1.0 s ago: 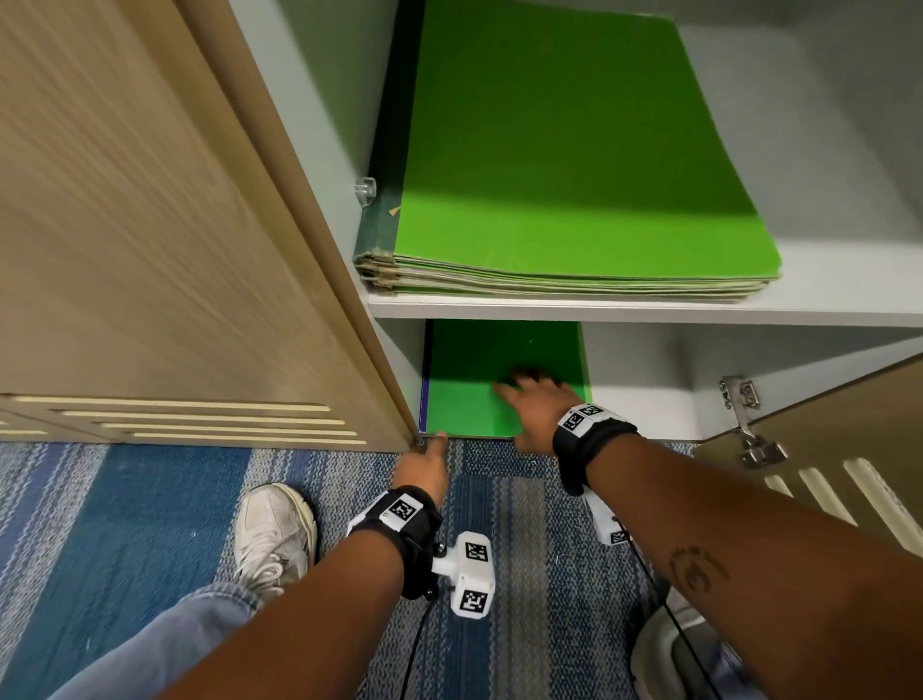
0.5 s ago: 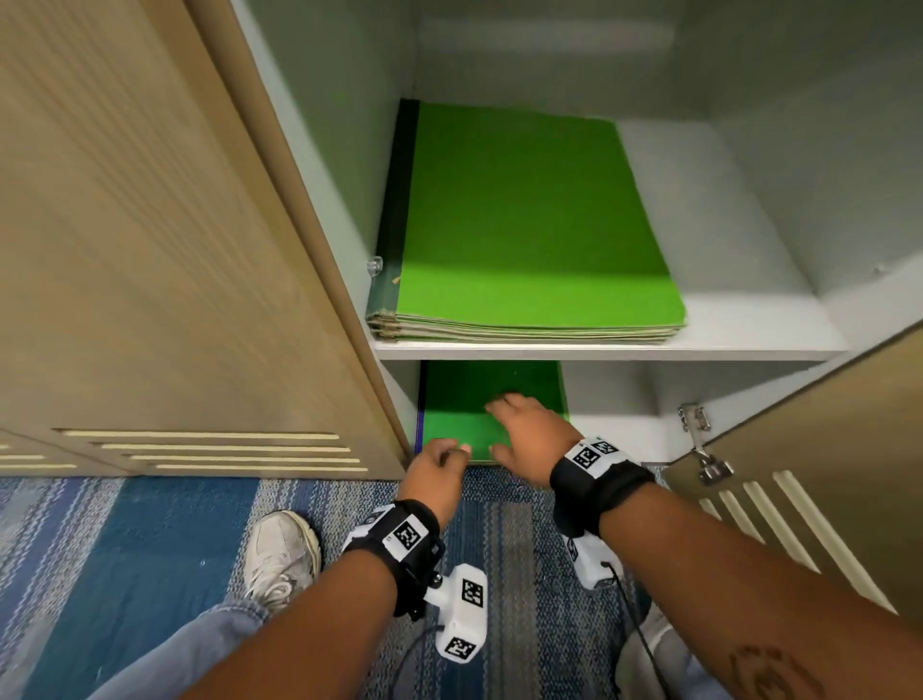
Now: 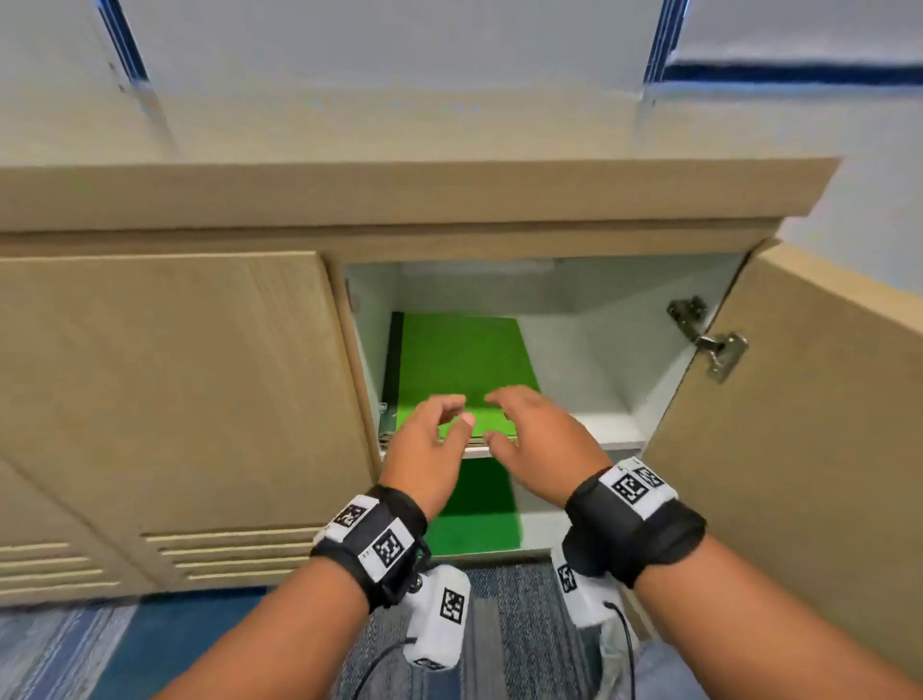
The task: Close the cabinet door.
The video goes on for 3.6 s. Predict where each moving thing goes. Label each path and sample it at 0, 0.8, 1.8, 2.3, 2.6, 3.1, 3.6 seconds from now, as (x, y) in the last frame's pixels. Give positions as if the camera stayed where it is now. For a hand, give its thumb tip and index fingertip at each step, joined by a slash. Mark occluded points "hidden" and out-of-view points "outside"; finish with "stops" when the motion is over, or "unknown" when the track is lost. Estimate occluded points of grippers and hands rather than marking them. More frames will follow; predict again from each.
wooden cabinet door with vent slats: (808, 455) (851, 594) (634, 633) (542, 501) (541, 465) (532, 446) (518, 389)
left hand: (468, 419)/(466, 404) (552, 271)/(535, 188) (590, 341)/(516, 285) (430, 338)/(409, 153) (419, 303)/(393, 140) (400, 275)/(400, 173) (416, 242)/(401, 163)
right hand: (487, 433)/(482, 399) (880, 352)/(854, 312) (674, 262)/(679, 263) (586, 316)/(589, 287) (539, 276)/(527, 151) (525, 291)/(508, 177) (457, 245)/(493, 166)

